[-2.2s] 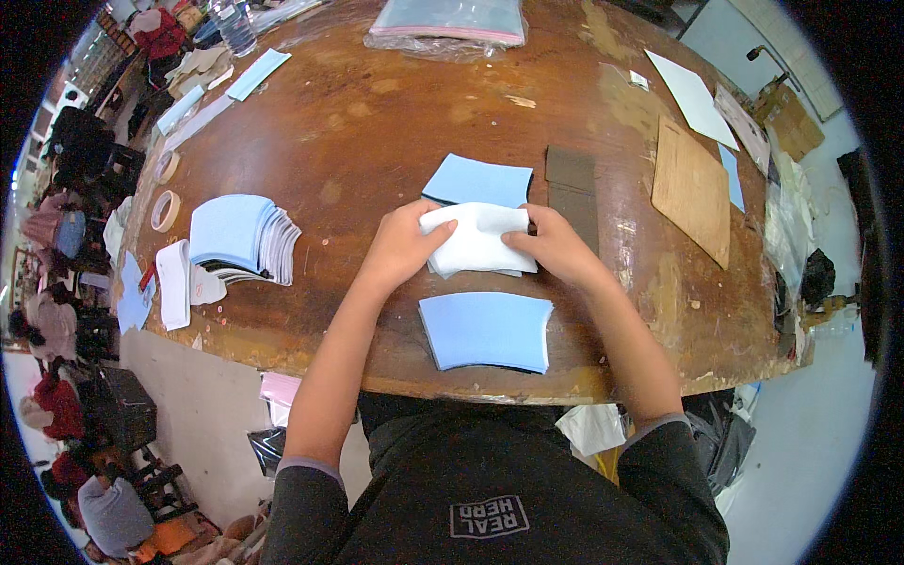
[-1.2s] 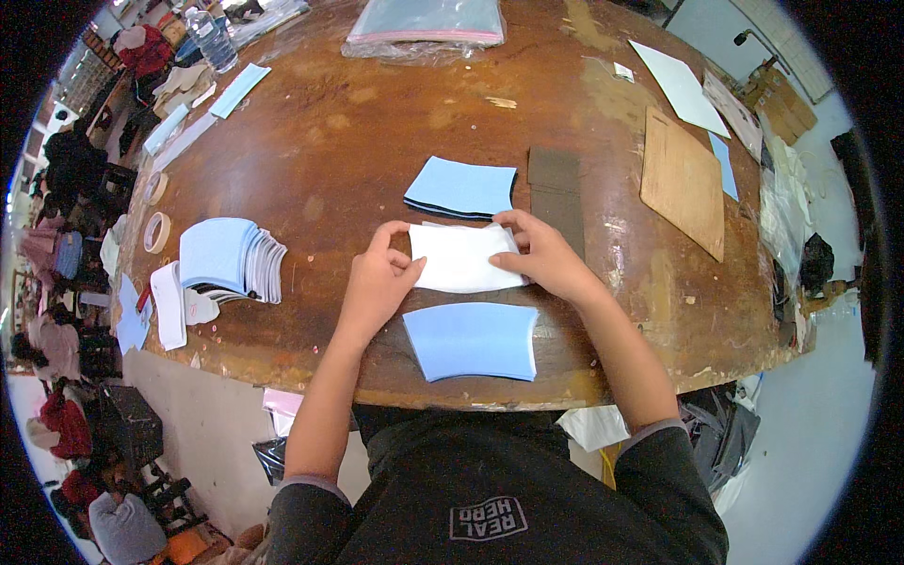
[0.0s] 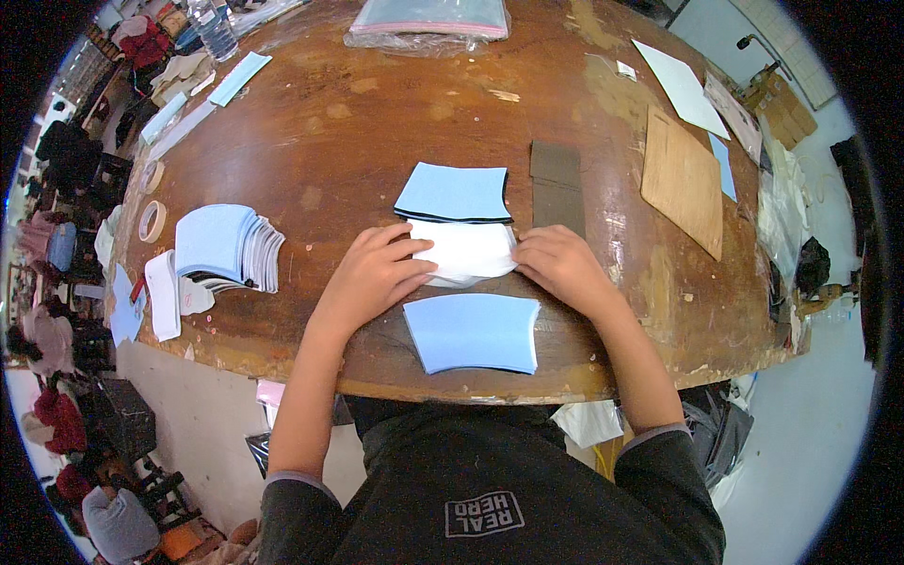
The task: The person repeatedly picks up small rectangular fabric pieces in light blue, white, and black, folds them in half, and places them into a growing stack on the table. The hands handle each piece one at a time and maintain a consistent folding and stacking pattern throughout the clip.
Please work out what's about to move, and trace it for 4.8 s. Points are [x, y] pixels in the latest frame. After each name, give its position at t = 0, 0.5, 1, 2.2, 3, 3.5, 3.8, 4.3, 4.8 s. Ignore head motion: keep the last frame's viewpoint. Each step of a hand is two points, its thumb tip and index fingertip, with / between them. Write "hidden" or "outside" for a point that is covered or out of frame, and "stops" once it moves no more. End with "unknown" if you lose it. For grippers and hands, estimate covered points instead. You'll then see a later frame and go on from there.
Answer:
thin white interfacing sheet: hidden hidden hidden hidden hidden [455, 252] [460, 234] [478, 306] [476, 321]
left hand: [422, 281]/[428, 266] [425, 259]/[423, 251] [420, 234]/[419, 225] [415, 275]/[429, 251] [428, 244]/[419, 211] [416, 294]/[430, 266] [423, 257]/[423, 237] [432, 301]/[424, 257] [427, 321]/[418, 272]
right hand: [523, 267]/[513, 255] [525, 250]/[528, 244] [522, 224]/[522, 216] [514, 277]/[497, 252] [495, 248]/[496, 223] [511, 274]/[497, 259] [502, 243]/[503, 235] [530, 292]/[533, 287] [521, 315]/[525, 307]

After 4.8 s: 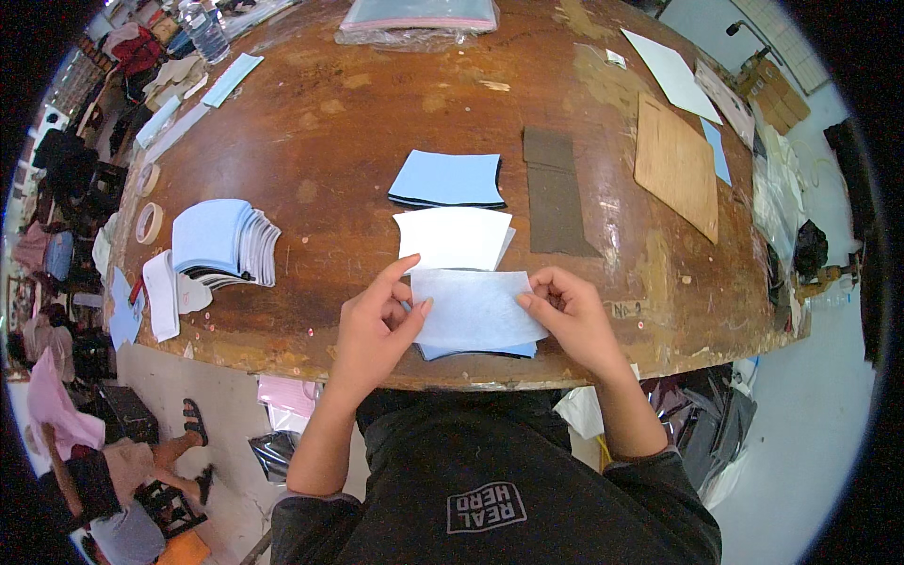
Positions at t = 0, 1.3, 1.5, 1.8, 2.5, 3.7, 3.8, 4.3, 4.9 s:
stack of white interfacing sheets: [453, 237] [453, 237] [453, 237] [453, 237] [453, 237] [448, 242] [450, 240] [432, 199] [453, 248]
left hand: [425, 309]/[414, 260] [422, 308]/[402, 264] [420, 311]/[407, 269] [421, 311]/[408, 272] [420, 308]/[412, 269] [419, 249]/[402, 206] [422, 247]/[407, 196] [414, 193]/[393, 172] [428, 198]/[428, 174]
right hand: [519, 300]/[523, 293] [516, 302]/[525, 311] [518, 303]/[531, 315] [518, 304]/[529, 318] [516, 306]/[531, 318] [492, 241]/[502, 221] [487, 237]/[492, 212] [471, 231]/[472, 208] [477, 211]/[473, 194]

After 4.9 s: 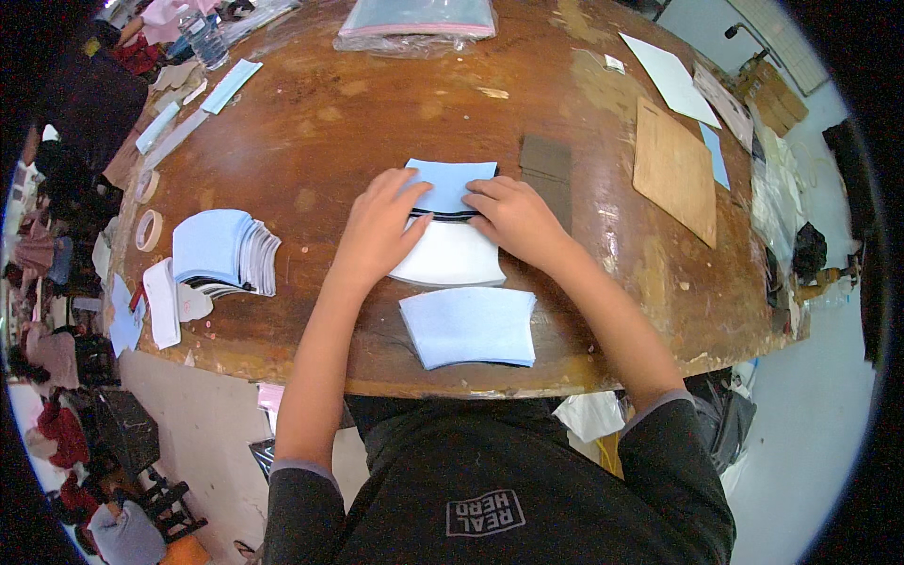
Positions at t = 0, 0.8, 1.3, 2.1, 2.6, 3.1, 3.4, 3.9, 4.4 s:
light blue fabric piece: [449, 186] [480, 260] [471, 327] stops
olive fabric strip: [547, 178] [547, 178] [547, 178] [547, 178] [545, 202] [592, 177] stops
left hand: [428, 207]/[427, 183] [428, 260]/[422, 231] [423, 316]/[408, 270] [422, 323]/[411, 280] [417, 314]/[401, 274] [421, 241]/[421, 219] [432, 239]/[433, 214] [428, 230]/[430, 208] [420, 281]/[422, 265]
right hand: [476, 220]/[473, 203] [527, 259]/[530, 239] [511, 316]/[521, 290] [509, 323]/[521, 296] [532, 281]/[545, 243] [505, 235]/[500, 202] [488, 255]/[482, 208] [484, 257]/[479, 215] [506, 272]/[497, 258]

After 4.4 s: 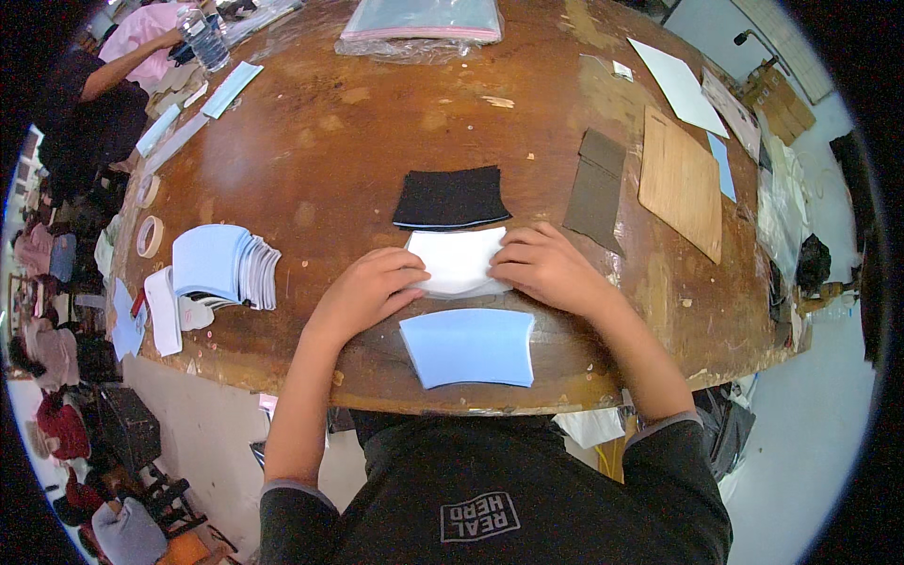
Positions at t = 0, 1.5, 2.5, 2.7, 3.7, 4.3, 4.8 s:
stack of white interfacing sheets: [458, 263] [467, 287] [467, 287] [467, 287] [467, 287] [467, 287] [468, 272]
thin white interfacing sheet: [458, 258] [458, 224] [461, 299] [468, 252] [473, 345] stops
left hand: [421, 296]/[423, 280] [415, 231]/[405, 226] [400, 268]/[399, 242] [410, 238]/[408, 213] [413, 334]/[403, 290] [415, 336]/[405, 293] [400, 264]/[398, 236]
right hand: [507, 287]/[499, 274] [485, 218]/[486, 215] [521, 279]/[527, 274] [522, 245]/[525, 241] [525, 328]/[528, 327] [519, 321]/[528, 318] [500, 295]/[490, 282]

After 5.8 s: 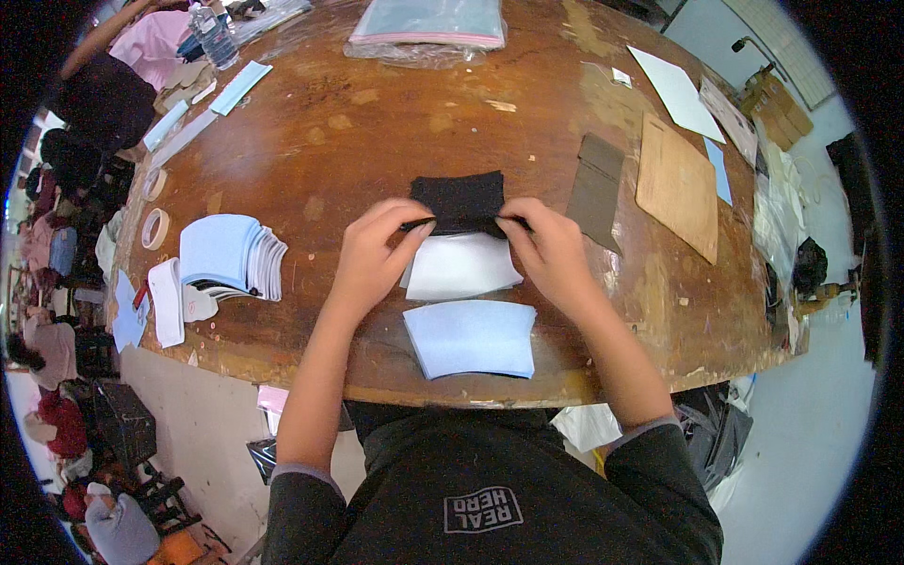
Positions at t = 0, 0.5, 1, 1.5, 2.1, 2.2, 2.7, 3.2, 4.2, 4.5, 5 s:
black fabric piece: [462, 225] [477, 338] [474, 335] [472, 337] [472, 337] [472, 337] [472, 337] [472, 337] hidden hidden hidden
thin white interfacing sheet: hidden hidden hidden [465, 255] [468, 253] [468, 249] [508, 247] [483, 330] [475, 335] [476, 335] [475, 344]
left hand: [429, 232]/[430, 211] [423, 326]/[409, 281] [428, 328]/[419, 284] [431, 288]/[436, 268] [448, 276]/[439, 239] [450, 275]/[438, 233] [448, 272]/[430, 194] [430, 343]/[422, 351] [427, 364]/[415, 373] [417, 335]/[405, 341] [438, 223]/[437, 203]
right hand: [504, 228]/[508, 214] [516, 325]/[530, 292] [508, 323]/[524, 294] [511, 282]/[503, 270] [497, 249]/[502, 246] [506, 230]/[508, 226] [526, 236]/[533, 232] [522, 328]/[521, 311] [510, 321]/[521, 294] [518, 316]/[531, 292] [505, 223]/[497, 208]

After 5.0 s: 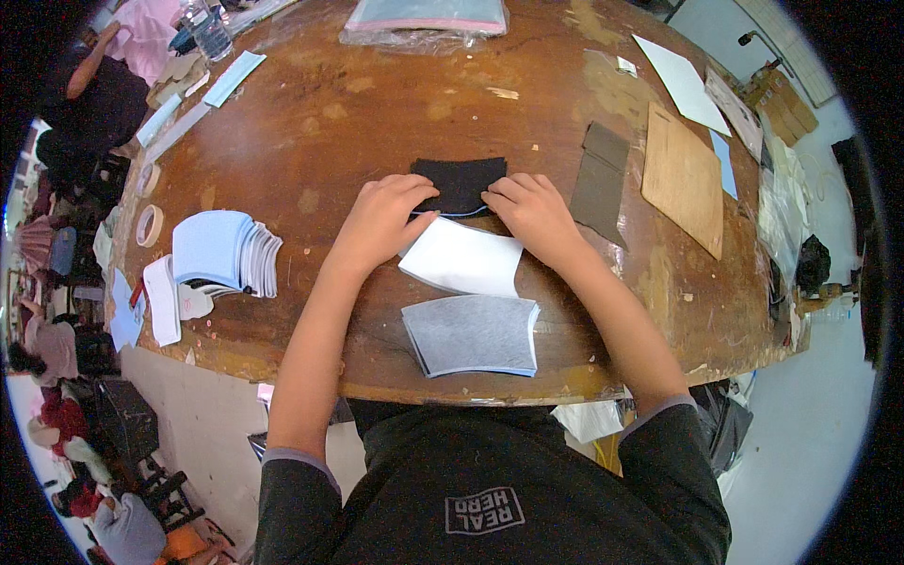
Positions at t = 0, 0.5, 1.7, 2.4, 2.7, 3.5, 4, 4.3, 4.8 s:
black fabric piece: [459, 185] [458, 179] [471, 315] [471, 329] stops
thin white interfacing sheet: hidden hidden hidden hidden hidden [467, 244] [471, 242] [470, 237] [489, 225]
left hand: [431, 216]/[430, 195] [426, 192]/[423, 182] [438, 317]/[431, 276] [423, 329]/[410, 285] [426, 331]/[412, 287] [431, 278]/[438, 256] [456, 269]/[444, 245] [464, 256]/[448, 235] [462, 253]/[450, 215]
right hand: [501, 213]/[492, 198] [494, 188]/[495, 181] [511, 326]/[525, 328] [514, 329]/[536, 342] [515, 331]/[537, 340] [516, 275]/[509, 258] [507, 242]/[513, 242] [503, 240]/[504, 235] [543, 196]/[551, 195]

